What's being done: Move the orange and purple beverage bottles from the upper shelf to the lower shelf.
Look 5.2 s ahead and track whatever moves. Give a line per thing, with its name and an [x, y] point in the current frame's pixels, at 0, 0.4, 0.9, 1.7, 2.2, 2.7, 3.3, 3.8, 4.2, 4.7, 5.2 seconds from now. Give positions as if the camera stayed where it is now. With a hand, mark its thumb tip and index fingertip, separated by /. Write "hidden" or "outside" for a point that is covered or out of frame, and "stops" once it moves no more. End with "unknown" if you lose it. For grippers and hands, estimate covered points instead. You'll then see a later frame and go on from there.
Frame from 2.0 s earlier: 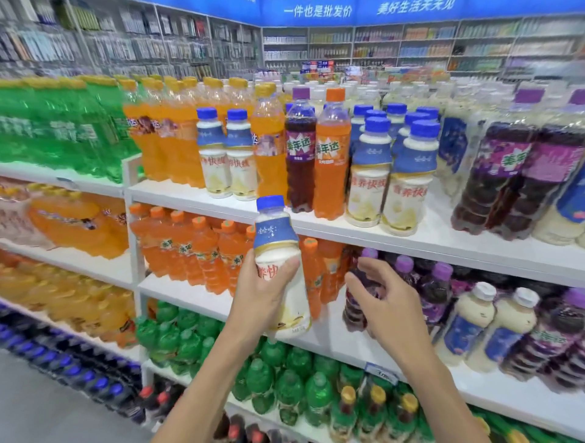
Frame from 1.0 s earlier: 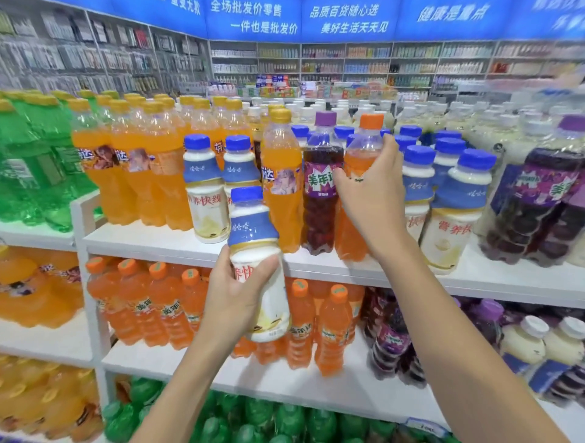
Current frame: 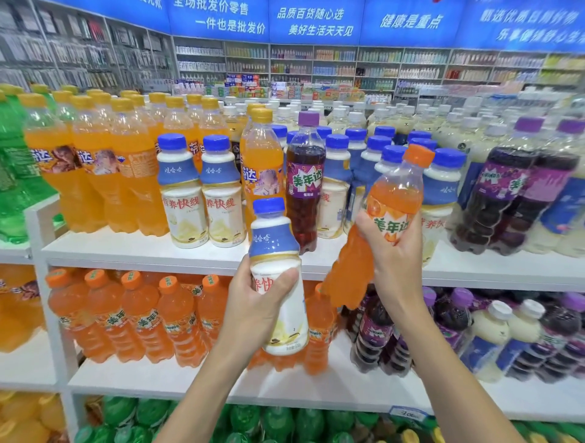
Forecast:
white drink bottle with blue cap: [278, 278] [316, 259] [349, 214] [349, 210] [346, 203] stops
orange Mirinda soda bottle: [379, 228] [390, 296] [401, 319] [405, 316] [402, 316] [381, 327] [350, 345] [349, 339] [350, 340] [348, 329] [347, 327]
left hand: [296, 271]/[287, 256] [347, 256]/[317, 232] [371, 213]/[340, 193] [358, 244]/[323, 215] [354, 237]/[319, 209] [337, 259]/[317, 229] [300, 309]/[296, 285] [298, 332]/[294, 309] [300, 342]/[299, 317] [309, 348]/[309, 323] [311, 350]/[312, 323]
right hand: [359, 217]/[378, 205] [371, 279]/[390, 253] [385, 308]/[398, 272] [389, 306]/[402, 280] [379, 306]/[398, 286] [357, 322]/[376, 305] [327, 341]/[348, 323] [329, 347]/[358, 324] [335, 364]/[355, 360] [335, 353]/[354, 357] [332, 348]/[353, 362]

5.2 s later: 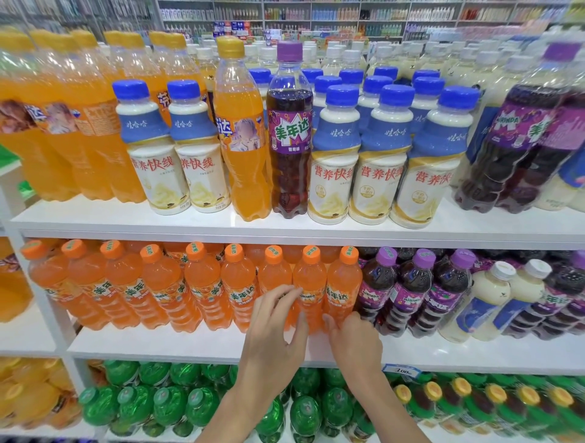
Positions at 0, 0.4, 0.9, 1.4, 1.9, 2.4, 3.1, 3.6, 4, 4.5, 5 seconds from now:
purple Mirinda soda bottle: [290, 131] [290, 131] [290, 131] [296, 128] [300, 132] [300, 150] [267, 224] [156, 259] [56, 239] [45, 225] [65, 229]
white drink bottle with blue cap: [153, 148] [153, 148] [153, 148] [153, 148] [153, 148] [153, 148] [153, 148] [153, 148] [153, 148] [145, 151] [137, 156]
left hand: [302, 316]/[302, 289] [300, 307]/[299, 282] [303, 161]/[281, 120] [320, 99]/[270, 62] [323, 96]/[286, 73] [334, 149]/[297, 133] [291, 198]/[282, 203] [156, 236]/[160, 238] [26, 217]/[47, 218] [4, 205]/[32, 203] [13, 207]/[61, 208]
right hand: [326, 312]/[348, 324] [333, 310]/[348, 323] [339, 309]/[349, 314] [329, 314]/[336, 310] [327, 309]/[338, 302] [330, 315]/[338, 307] [314, 295]/[320, 279] [208, 241]/[225, 209] [91, 160]/[136, 114] [107, 133]/[153, 84] [101, 156]/[139, 104]

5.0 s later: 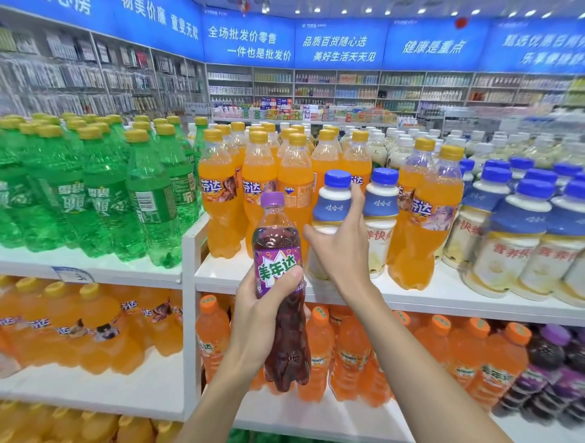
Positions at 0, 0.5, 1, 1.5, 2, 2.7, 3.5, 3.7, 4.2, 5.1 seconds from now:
purple Mirinda soda bottle: [280, 291] [296, 296] [393, 311] [391, 313] [387, 309] [396, 307] [398, 308] [402, 315] [424, 352] outside
white drink bottle with blue cap: [330, 227] [349, 250] [499, 292] [479, 261] [475, 245] [467, 240] [462, 231] stops
left hand: [300, 276]/[296, 273] [316, 276]/[312, 277] [425, 300]/[406, 295] [421, 298]/[395, 293] [417, 295]/[390, 288] [426, 294]/[402, 292] [428, 295]/[408, 291] [427, 303]/[411, 298] [456, 341]/[429, 333] outside
right hand: [306, 226]/[346, 186] [327, 252]/[351, 230] [478, 285]/[491, 267] [461, 253]/[482, 239] [452, 241]/[482, 225] [454, 261]/[486, 248] [449, 264]/[474, 253] [455, 275]/[474, 260] [468, 318]/[475, 297] outside

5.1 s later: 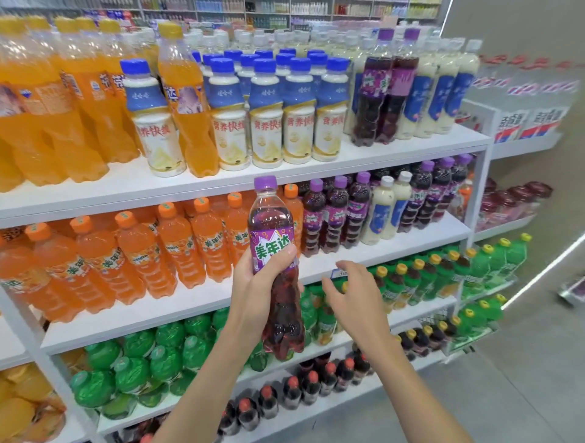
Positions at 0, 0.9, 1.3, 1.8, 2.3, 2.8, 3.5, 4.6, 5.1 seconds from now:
purple Mirinda soda bottle: [276, 268] [439, 218] [410, 204] [402, 197] [410, 195] [415, 198] [427, 199] [412, 198] [396, 203]
milk tea bottle with white cap: [378, 210] [378, 210] [378, 210] [377, 210] [378, 215] [378, 218] [424, 206] [438, 205] [434, 206]
left hand: [296, 253]/[289, 256] [419, 214]/[400, 217] [392, 205]/[379, 208] [389, 200]/[376, 205] [396, 199]/[382, 202] [397, 203]/[383, 206] [409, 201]/[393, 204] [405, 209]/[384, 201] [393, 227]/[379, 224]
right hand: [326, 274]/[338, 258] [408, 224]/[415, 209] [386, 196]/[394, 180] [376, 205]/[385, 192] [373, 212]/[382, 196] [373, 222]/[384, 203] [424, 200]/[417, 194] [434, 202]/[433, 191] [430, 203]/[428, 191]

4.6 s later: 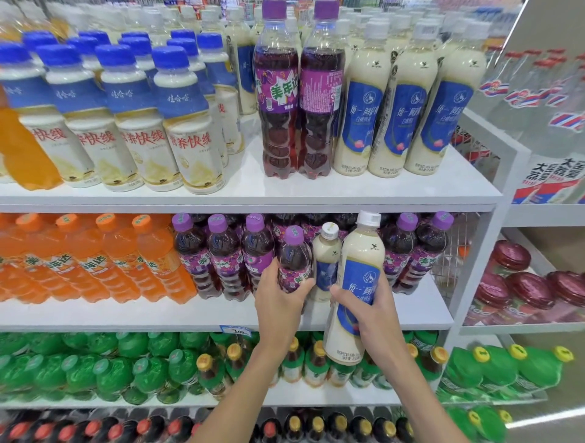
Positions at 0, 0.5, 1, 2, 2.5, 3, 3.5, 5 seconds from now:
purple Mirinda soda bottle: [294, 274] [296, 269] [292, 259] stops
milk tea bottle with white cap: [356, 289] [351, 287] [347, 284] [351, 284] [345, 286] [343, 224] [341, 189] [276, 119]
purple Mirinda soda bottle: [277, 91] [277, 91] [277, 91] [277, 91] [277, 91] [277, 91] [278, 99] [190, 144]
left hand: [314, 277]/[292, 258] [308, 294]/[291, 284] [301, 285]/[278, 274] [304, 292]/[289, 293] [284, 250]/[275, 235] [284, 142]/[261, 116] [299, 108]/[278, 101] [208, 146]/[198, 124]
right hand: [329, 289]/[344, 267] [326, 287]/[340, 265] [323, 285]/[337, 261] [324, 283]/[339, 259] [319, 283]/[335, 250] [314, 224]/[329, 206] [310, 187]/[327, 167] [248, 128]/[283, 110]

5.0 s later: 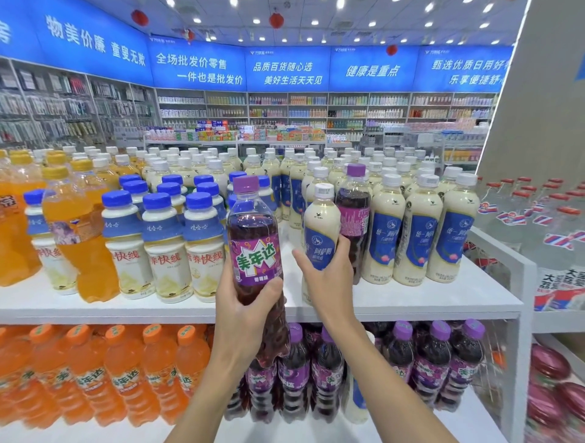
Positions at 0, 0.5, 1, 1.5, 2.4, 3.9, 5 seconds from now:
milk tea bottle with white cap: [320, 245] [319, 235] [316, 230] stops
purple Mirinda soda bottle: [258, 272] [255, 281] [261, 290] [268, 294] [269, 292] [303, 359] [319, 389]
milk tea bottle with white cap: [356, 388] [356, 388] [356, 388] [356, 388] [356, 388] [360, 384] [389, 400]
left hand: [281, 279]/[265, 255] [276, 295]/[262, 270] [282, 306]/[269, 276] [289, 308]/[274, 275] [291, 304]/[276, 274] [324, 372]/[309, 342] [338, 390]/[326, 364]
right hand: [296, 251]/[323, 236] [305, 268]/[330, 254] [303, 261]/[324, 256] [318, 254]/[336, 243] [341, 194]/[372, 172] [346, 381]/[358, 354] [365, 393]/[379, 369]

